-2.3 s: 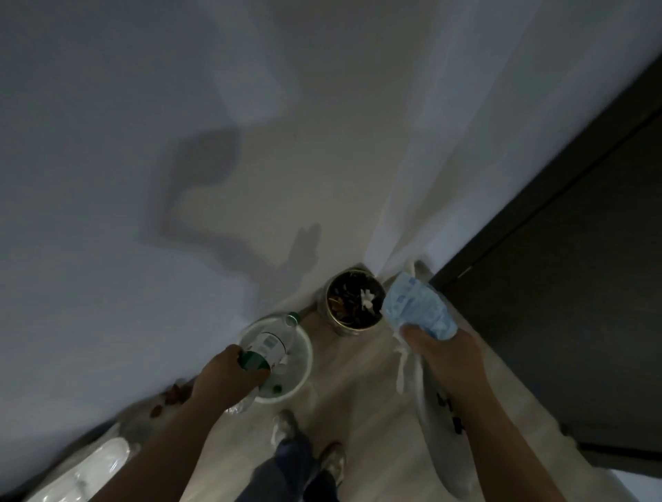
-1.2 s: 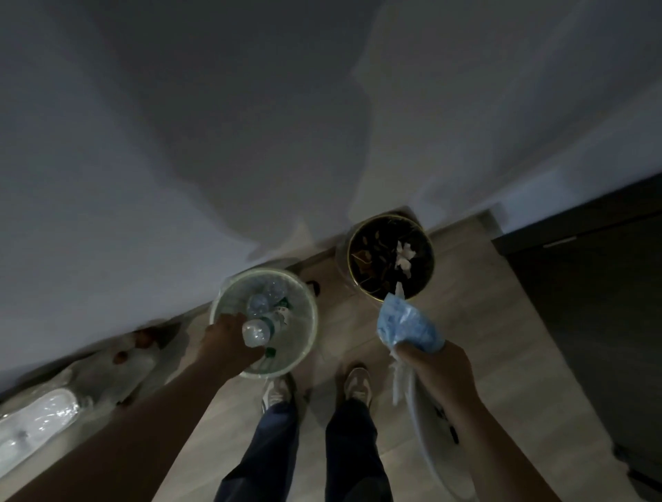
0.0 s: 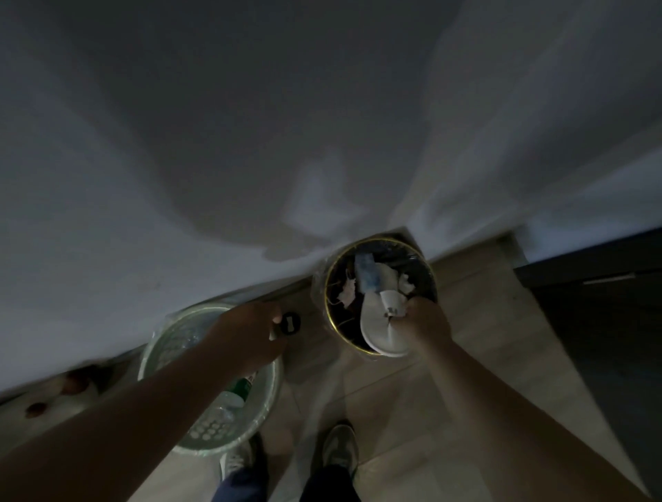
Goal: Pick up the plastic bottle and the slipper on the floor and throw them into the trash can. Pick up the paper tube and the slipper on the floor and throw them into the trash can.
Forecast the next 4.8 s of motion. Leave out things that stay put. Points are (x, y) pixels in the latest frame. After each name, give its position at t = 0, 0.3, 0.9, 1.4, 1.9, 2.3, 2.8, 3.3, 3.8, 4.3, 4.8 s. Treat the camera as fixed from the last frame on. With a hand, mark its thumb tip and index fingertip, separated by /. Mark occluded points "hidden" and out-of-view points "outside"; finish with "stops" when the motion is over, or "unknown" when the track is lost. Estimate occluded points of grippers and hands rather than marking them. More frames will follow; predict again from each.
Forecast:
left hand: (281, 332)/(282, 313) (289, 369)/(282, 329) unknown
right hand: (388, 315)/(402, 313) (446, 362)/(450, 329) unknown

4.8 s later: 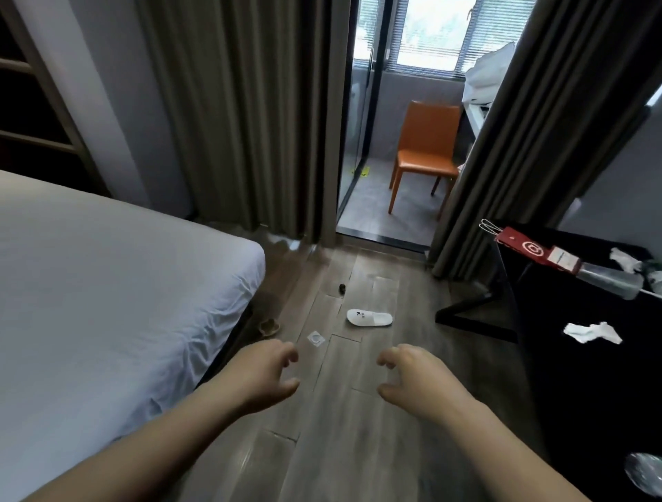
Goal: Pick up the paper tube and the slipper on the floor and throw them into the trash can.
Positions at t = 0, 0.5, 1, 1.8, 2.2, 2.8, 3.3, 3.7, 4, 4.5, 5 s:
small clear plastic packet: (316, 338) (316, 338) (316, 338) (316, 338) (316, 338) (316, 338) (318, 338) (304, 332) (279, 327) (273, 324) (291, 321)
brown paper cup holder: (269, 327) (269, 327) (269, 327) (269, 327) (269, 327) (269, 327) (269, 327) (269, 327) (269, 327) (268, 321) (290, 318)
left hand: (305, 375)/(303, 354) (327, 279)/(324, 271) (325, 231)/(322, 230) (327, 260)/(321, 260) (318, 307)/(311, 303) (319, 333)/(310, 328) (320, 340)/(314, 333) (308, 332)/(302, 332) (285, 327)/(277, 325) (283, 326)/(265, 314) (297, 324)/(289, 312)
right hand: (376, 380)/(373, 355) (381, 284)/(378, 274) (363, 234)/(362, 232) (356, 249)/(353, 249) (338, 292)/(335, 289) (329, 321)/(324, 316) (332, 322)/(328, 317) (330, 321)/(325, 315) (321, 323)/(316, 317) (322, 325)/(317, 319) (329, 319)/(325, 313)

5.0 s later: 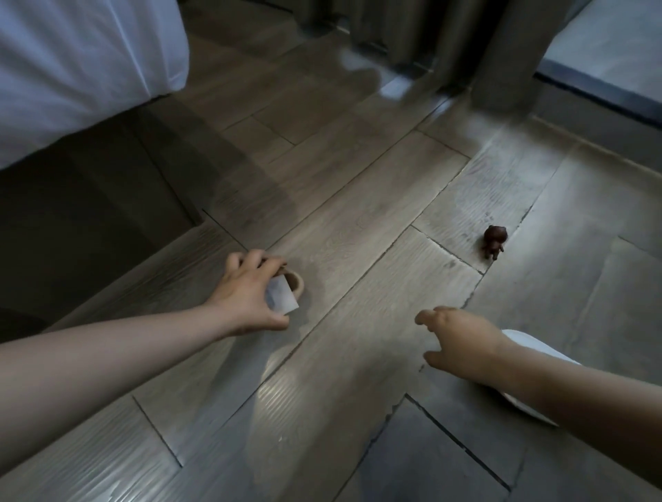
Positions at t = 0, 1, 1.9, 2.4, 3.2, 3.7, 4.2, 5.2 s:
white disposable slipper: (538, 354) (538, 354) (588, 372) (585, 364) hidden hidden hidden hidden
small clear plastic packet: (281, 295) (474, 286) (518, 266) (497, 270) hidden hidden hidden hidden
brown paper cup holder: (288, 283) (478, 279) (517, 263) (499, 265) hidden hidden hidden hidden
small dark brown figurine: (494, 241) (494, 241) (492, 234) (470, 232) hidden hidden hidden hidden
left hand: (291, 318)/(287, 261) (475, 310)/(477, 255) (516, 290)/(505, 251) (494, 297)/(494, 236) unknown
right hand: (418, 349)/(410, 312) (546, 393)/(566, 320) (542, 384)/(564, 316) (556, 373)/(585, 320) unknown

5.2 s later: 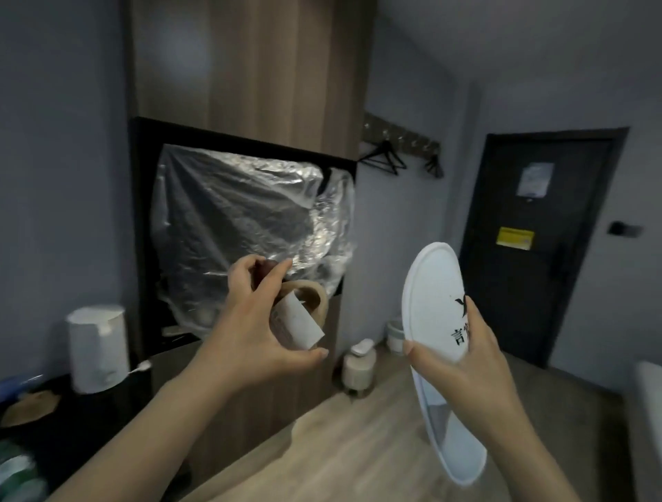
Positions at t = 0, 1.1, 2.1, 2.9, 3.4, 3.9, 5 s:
white disposable slipper: (442, 347) (462, 257) (456, 240) (479, 239) (484, 240) (480, 235) (469, 268)
small clear plastic packet: (296, 322) (391, 244) (414, 232) (444, 233) (452, 236) (455, 233) (448, 265)
brown paper cup holder: (305, 302) (402, 244) (419, 233) (447, 236) (452, 239) (456, 237) (446, 271)
small dark brown figurine: (263, 271) (382, 222) (409, 220) (441, 224) (448, 229) (451, 228) (442, 262)
left hand: (329, 357)/(293, 255) (400, 258)/(398, 219) (420, 237)/(417, 219) (450, 237)/(446, 224) (458, 239)/(452, 229) (460, 236)/(455, 228) (454, 264)/(443, 265)
right hand: (408, 350)/(453, 288) (436, 255)/(479, 232) (443, 237)/(464, 228) (469, 236)/(484, 231) (475, 238)/(487, 233) (473, 233)/(482, 230) (464, 267)/(468, 266)

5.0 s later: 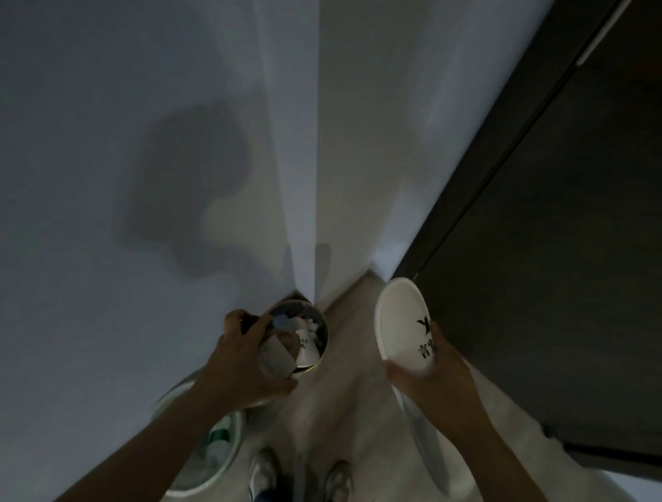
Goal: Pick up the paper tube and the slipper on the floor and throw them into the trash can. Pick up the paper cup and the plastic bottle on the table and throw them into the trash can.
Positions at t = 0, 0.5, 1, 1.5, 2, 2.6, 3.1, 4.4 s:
white disposable slipper: (416, 367) (366, 366) (347, 369) (307, 341) (295, 334) (296, 335) (289, 334) hidden
small clear plastic packet: (275, 357) (290, 354) (294, 334) (279, 316) hidden hidden hidden hidden
brown paper cup holder: (287, 344) (293, 350) (289, 335) (276, 328) (276, 328) (276, 328) (276, 328) hidden
small dark brown figurine: (248, 323) (275, 335) hidden hidden hidden hidden hidden hidden
left hand: (296, 387)/(272, 317) (300, 368)/(286, 334) (307, 344)/(289, 317) (268, 361)/(262, 362) (263, 369)/(263, 360) (259, 371)/(260, 364) (256, 361)/(259, 354) unknown
right hand: (383, 368)/(423, 318) (347, 367)/(375, 339) (331, 372)/(355, 348) (291, 339)/(313, 332) (297, 374)/(293, 338) (294, 365)/(296, 352) (294, 358)/(298, 336) unknown

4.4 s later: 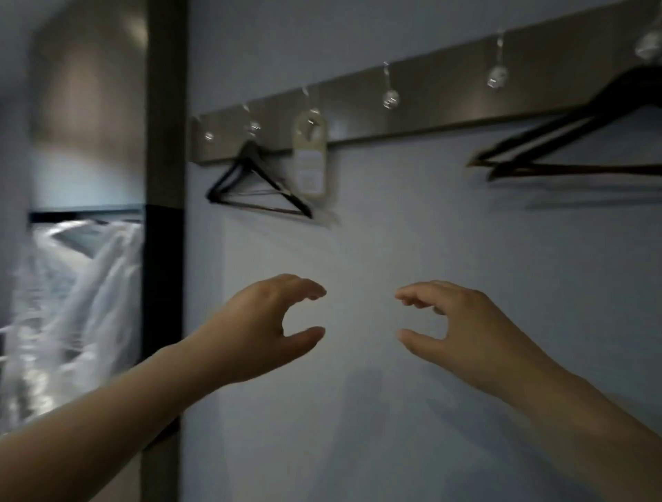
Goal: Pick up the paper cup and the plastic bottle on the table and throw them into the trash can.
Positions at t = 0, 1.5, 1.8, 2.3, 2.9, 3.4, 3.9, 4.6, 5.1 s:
left hand: (326, 328)/(330, 289) outside outside outside outside outside outside outside outside
right hand: (397, 329)/(390, 294) outside outside outside outside outside outside outside outside

